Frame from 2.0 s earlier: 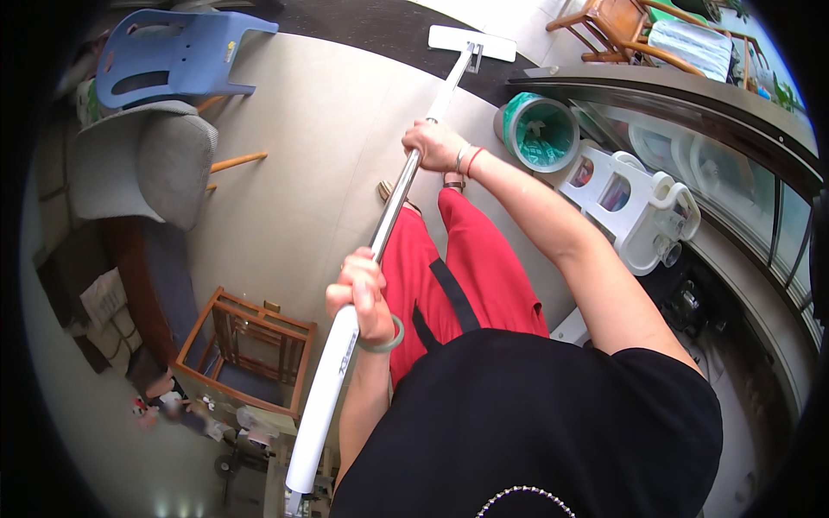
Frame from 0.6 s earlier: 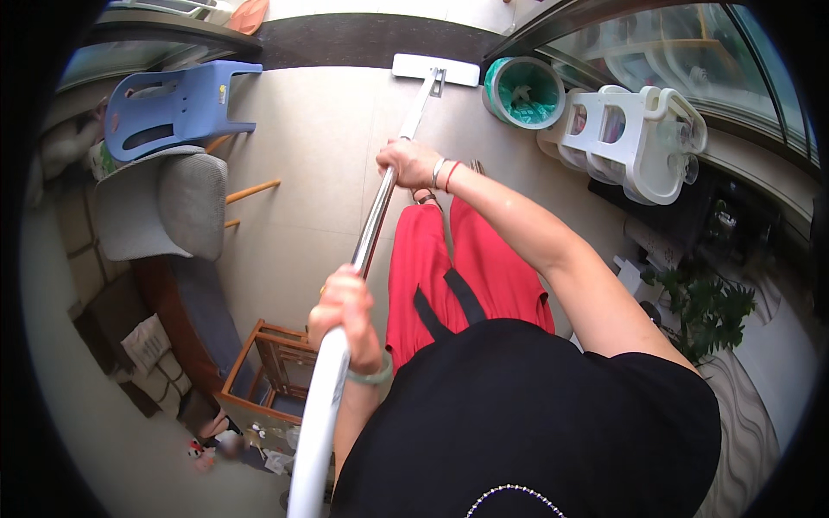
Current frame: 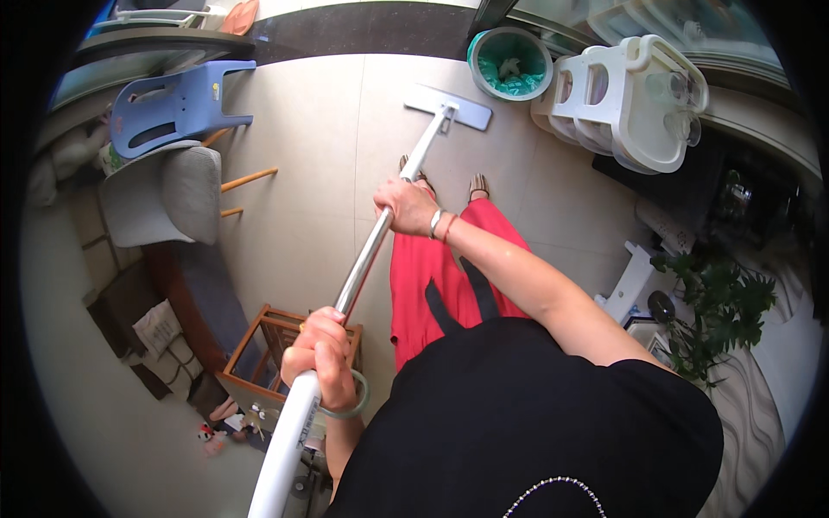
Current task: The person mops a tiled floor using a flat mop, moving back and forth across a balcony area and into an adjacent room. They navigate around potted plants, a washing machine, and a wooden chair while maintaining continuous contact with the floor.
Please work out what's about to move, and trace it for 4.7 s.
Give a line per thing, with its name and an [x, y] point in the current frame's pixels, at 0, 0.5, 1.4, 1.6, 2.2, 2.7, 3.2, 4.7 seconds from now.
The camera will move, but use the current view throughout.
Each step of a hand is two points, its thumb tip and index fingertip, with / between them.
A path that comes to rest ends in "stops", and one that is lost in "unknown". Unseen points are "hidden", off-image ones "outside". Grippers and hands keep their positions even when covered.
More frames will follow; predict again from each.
white flat mop with metal handle: [378, 231] [480, 269] [453, 228] [445, 226] [475, 179] [467, 174] [486, 165] [479, 185]
round trash bin with green liner: [509, 65] [509, 65] [478, 56] [448, 50] [433, 45] [420, 49] stops
left hand: [326, 342]/[324, 361] [502, 390]/[472, 406] [436, 357]/[411, 378] [427, 364]/[403, 383] [448, 295]/[451, 317] [439, 302]/[441, 319] [474, 261]/[478, 281] [478, 282]/[473, 300]
right hand: [382, 212]/[386, 213] [458, 223]/[469, 230] [434, 184]/[444, 193] [424, 188]/[433, 193] [457, 154]/[467, 153] [448, 153]/[452, 153] [469, 145]/[475, 146] [468, 154]/[473, 153]

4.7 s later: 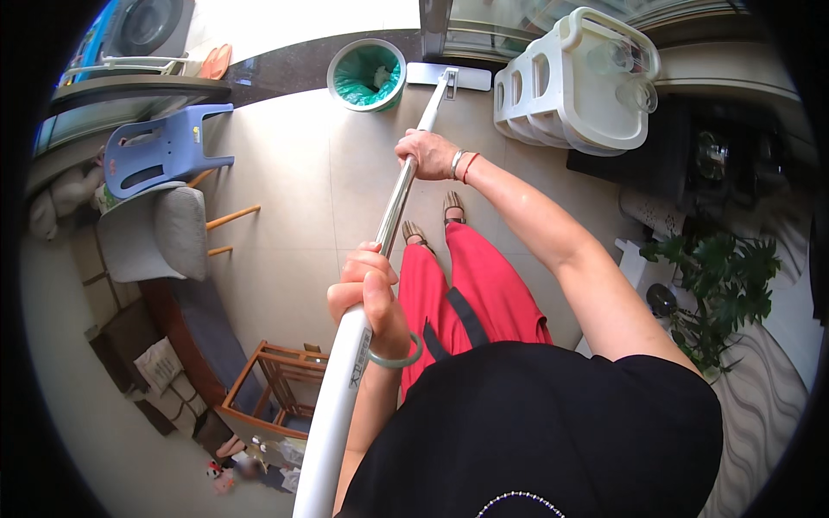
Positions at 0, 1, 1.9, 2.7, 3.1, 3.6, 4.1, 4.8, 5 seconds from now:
white flat mop with metal handle: [402, 188] [392, 256] [423, 216] [384, 354] [505, 331] [590, 255] [575, 252] [411, 331] [358, 356]
left hand: [372, 273]/[373, 294] [346, 345]/[347, 369] [411, 300]/[411, 318] [363, 449]/[356, 455] [503, 421]/[486, 430] [608, 330]/[604, 341] [588, 313]/[585, 326] [391, 415]/[379, 427] [338, 443]/[333, 451]
right hand: [407, 166]/[413, 164] [394, 233]/[400, 233] [421, 188]/[424, 188] [389, 303]/[392, 303] [495, 274]/[502, 283] [570, 202]/[571, 218] [557, 202]/[561, 214] [412, 283]/[417, 289] [359, 315]/[364, 315]

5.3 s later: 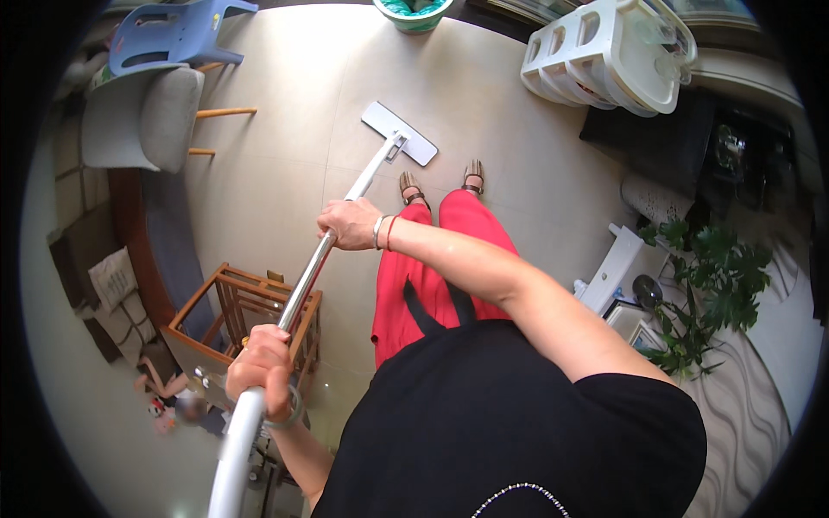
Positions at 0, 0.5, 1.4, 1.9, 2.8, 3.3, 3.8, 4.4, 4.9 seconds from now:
white flat mop with metal handle: [319, 256] [474, 212] [304, 242] [441, 233] [354, 236] [390, 250] [545, 214] [426, 124] [365, 167]
left hand: [281, 365]/[274, 379] [464, 274]/[449, 286] [244, 336]/[234, 348] [428, 314]/[399, 324] [307, 338]/[286, 348] [391, 367]/[349, 369] [538, 264]/[527, 264] [400, 182]/[377, 195] [311, 243]/[307, 246]
right hand: [326, 235]/[329, 234] [470, 181]/[479, 185] [310, 221]/[325, 219] [436, 203]/[448, 206] [352, 205]/[365, 209] [385, 214]/[394, 217] [536, 183]/[542, 195] [433, 92]/[442, 104] [385, 142]/[386, 143]

